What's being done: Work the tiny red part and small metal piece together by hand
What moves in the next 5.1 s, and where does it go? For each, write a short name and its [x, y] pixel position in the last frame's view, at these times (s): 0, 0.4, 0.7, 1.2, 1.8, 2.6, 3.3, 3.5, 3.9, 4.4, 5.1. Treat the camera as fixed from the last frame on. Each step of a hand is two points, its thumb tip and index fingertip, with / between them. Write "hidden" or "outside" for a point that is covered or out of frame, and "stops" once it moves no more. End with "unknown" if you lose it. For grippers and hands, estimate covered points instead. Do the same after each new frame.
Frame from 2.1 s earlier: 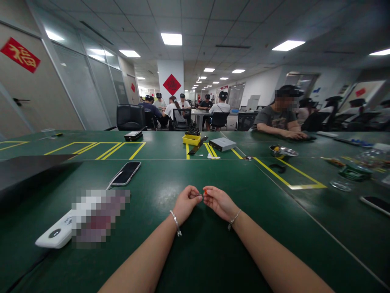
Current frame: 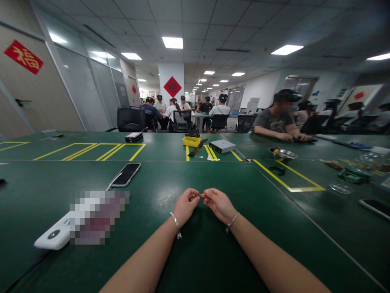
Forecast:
tiny red part: [205, 195] [205, 196] [203, 195] [201, 194] [196, 192] [199, 197] [262, 203] [281, 205] [309, 208] [309, 208] [303, 200]
small metal piece: [201, 195] [202, 196] [201, 196] [201, 196] [200, 197] [200, 199] [264, 205] [283, 206] [312, 209] [312, 209] [302, 200]
left hand: [200, 198]/[199, 195] [201, 199]/[202, 196] [201, 199]/[202, 198] [202, 199]/[202, 198] [199, 196]/[201, 196] [199, 193]/[202, 199] [201, 196]/[202, 199] [200, 199]/[201, 200] [199, 203]/[202, 198] [205, 213]/[208, 201] [203, 213]/[207, 205]
right hand: [207, 191]/[206, 192] [206, 193]/[207, 193] [204, 195]/[206, 195] [202, 196]/[201, 192] [198, 202]/[195, 193] [200, 202]/[199, 198] unknown

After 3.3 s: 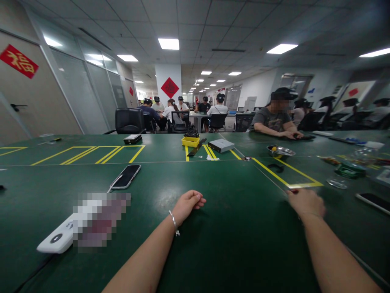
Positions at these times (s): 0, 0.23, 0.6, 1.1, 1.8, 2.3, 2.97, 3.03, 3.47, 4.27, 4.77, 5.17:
tiny red part: [261, 200] [280, 202] [307, 203] [307, 203] [301, 195] [297, 191] [305, 204] [305, 204] [305, 204] [247, 201] [216, 199] [211, 201]
small metal piece: [263, 201] [282, 203] [310, 204] [310, 204] [300, 196] [294, 191] [238, 182] [234, 184] [205, 196] [195, 191] [201, 192] [202, 194]
left hand: [201, 195]/[203, 198] [201, 198]/[202, 199] [200, 202]/[203, 197] [206, 212]/[208, 200] [205, 212]/[208, 204] [204, 211]/[208, 204] [206, 206]/[206, 199] [206, 202]/[206, 197] [205, 197]/[205, 203] [192, 188]/[198, 197] [201, 196]/[202, 194] [203, 198]/[202, 195]

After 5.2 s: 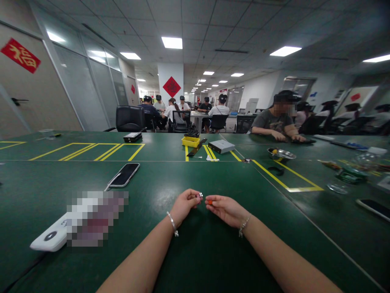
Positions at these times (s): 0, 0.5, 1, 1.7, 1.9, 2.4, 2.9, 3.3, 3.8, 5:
tiny red part: [210, 203] [209, 205] [208, 195] [204, 198] [204, 198] [202, 195] [200, 195] [203, 198] [208, 195] [303, 206]
small metal piece: [200, 195] [199, 194] [202, 198] [201, 200] [203, 201] [202, 199] [202, 199] [205, 202] [208, 198] [306, 207]
left hand: [201, 200]/[201, 196] [198, 192]/[201, 201] [203, 199]/[203, 202] [204, 200]/[206, 204] [205, 202]/[207, 205] [204, 198]/[206, 201] [203, 199]/[203, 201] [206, 201]/[206, 202] [204, 201]/[206, 204] [200, 205]/[203, 201]
right hand: [211, 204]/[208, 198] [209, 204]/[207, 200] [208, 198]/[207, 194] [206, 201]/[204, 197] [206, 201]/[204, 196] [206, 199]/[200, 193] [203, 204]/[199, 194] [203, 206]/[199, 197] [209, 202]/[206, 192] [240, 187]/[238, 182]

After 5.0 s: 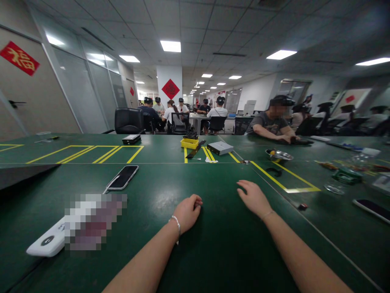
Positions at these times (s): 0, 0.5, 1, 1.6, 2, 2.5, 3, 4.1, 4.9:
tiny red part: [300, 207] [300, 207] [300, 207] [300, 207] [300, 207] [300, 207] hidden [206, 198] [205, 198]
small metal piece: [303, 208] [303, 208] [277, 197] [246, 185] hidden hidden hidden [193, 200] [193, 199]
left hand: [199, 207]/[202, 203] [197, 208]/[204, 207] [200, 210]/[205, 208] [202, 207]/[204, 205] [205, 208]/[207, 212] [190, 192]/[191, 202] [187, 189]/[190, 191] [193, 194]/[195, 196] [195, 204]/[192, 199]
right hand: [239, 189]/[237, 183] [242, 194]/[238, 188] [294, 204]/[289, 204] [249, 189]/[245, 183] [206, 210]/[201, 209] [240, 188]/[240, 182] unknown

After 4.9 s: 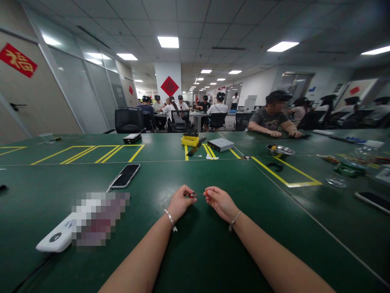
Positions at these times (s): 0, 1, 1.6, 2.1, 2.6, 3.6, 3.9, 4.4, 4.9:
tiny red part: [205, 194] [197, 197] [190, 196] [197, 197] [238, 198] [310, 199] stops
small metal piece: [194, 195] [196, 198] [192, 196] [197, 199] [238, 200] [313, 201] [313, 201] hidden hidden
left hand: [197, 200]/[193, 195] [197, 200]/[195, 200] [195, 198]/[192, 198] [197, 200]/[196, 199] [200, 204]/[199, 197] [200, 205]/[199, 190] [202, 205]/[199, 187] [202, 205]/[200, 188] [202, 206]/[203, 195]
right hand: [208, 192]/[207, 191] [199, 199]/[197, 193] [199, 199]/[194, 192] [199, 199]/[197, 195] [270, 187]/[268, 186] [271, 183]/[269, 178] [218, 198]/[213, 189] [281, 187]/[278, 182] unknown

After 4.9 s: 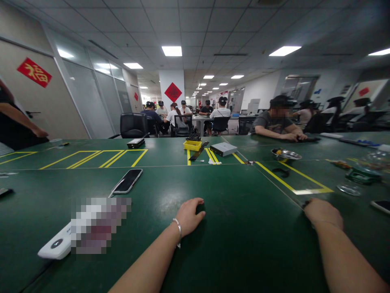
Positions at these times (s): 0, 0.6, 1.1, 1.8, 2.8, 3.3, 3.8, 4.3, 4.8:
tiny red part: [320, 210] [320, 210] [320, 210] hidden [206, 203] stops
small metal piece: hidden [284, 188] hidden hidden [200, 199] [202, 200] [199, 203] [199, 201] [203, 204]
left hand: [204, 213]/[205, 202] [204, 212]/[205, 203] [208, 209]/[209, 212] [197, 198]/[198, 199] [201, 199]/[202, 198] [202, 202]/[202, 200] [204, 208]/[201, 202] [198, 196]/[201, 208] [204, 206]/[202, 204]

